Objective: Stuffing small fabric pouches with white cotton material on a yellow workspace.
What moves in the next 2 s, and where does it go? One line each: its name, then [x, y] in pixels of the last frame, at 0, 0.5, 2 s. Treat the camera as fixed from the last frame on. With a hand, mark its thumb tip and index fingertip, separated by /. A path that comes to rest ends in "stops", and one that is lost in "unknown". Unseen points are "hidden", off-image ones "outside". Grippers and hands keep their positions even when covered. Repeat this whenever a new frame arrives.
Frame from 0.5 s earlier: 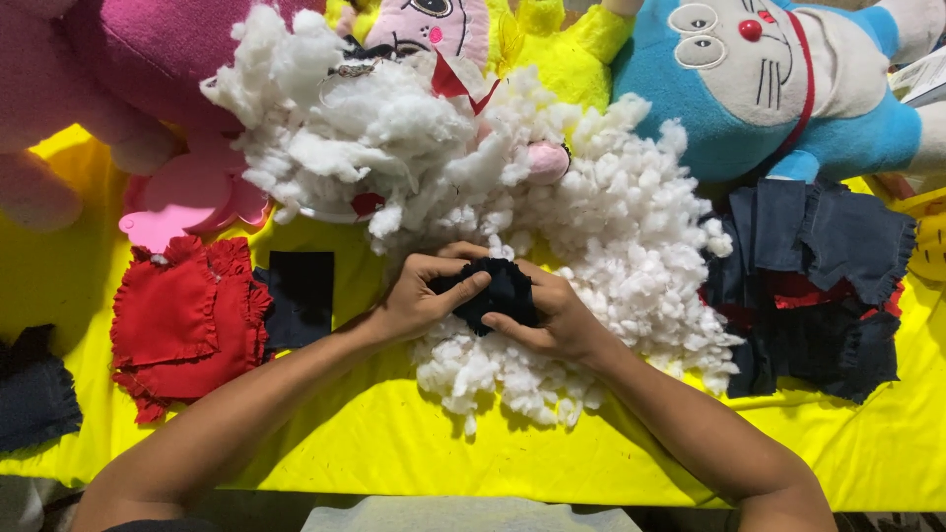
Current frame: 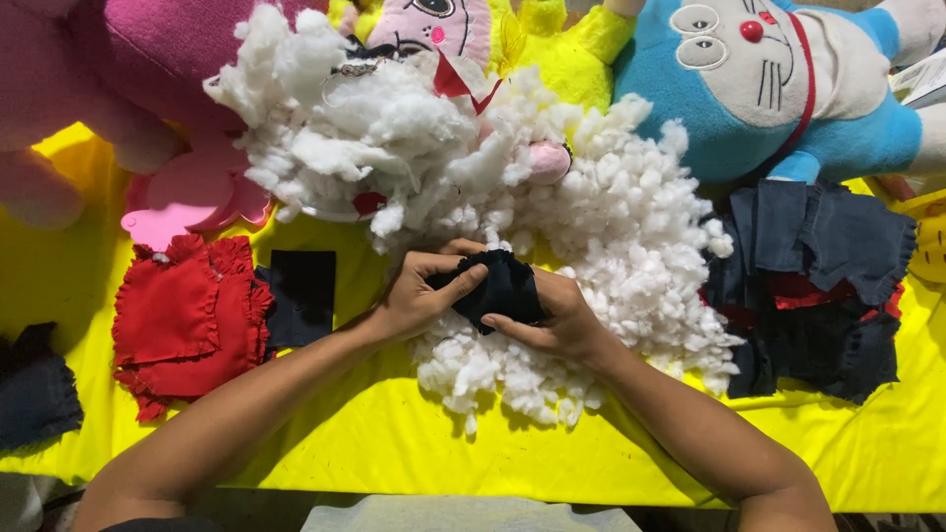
right hand: [497, 316]/[498, 299] [490, 322]/[491, 310] [544, 265]/[536, 251]

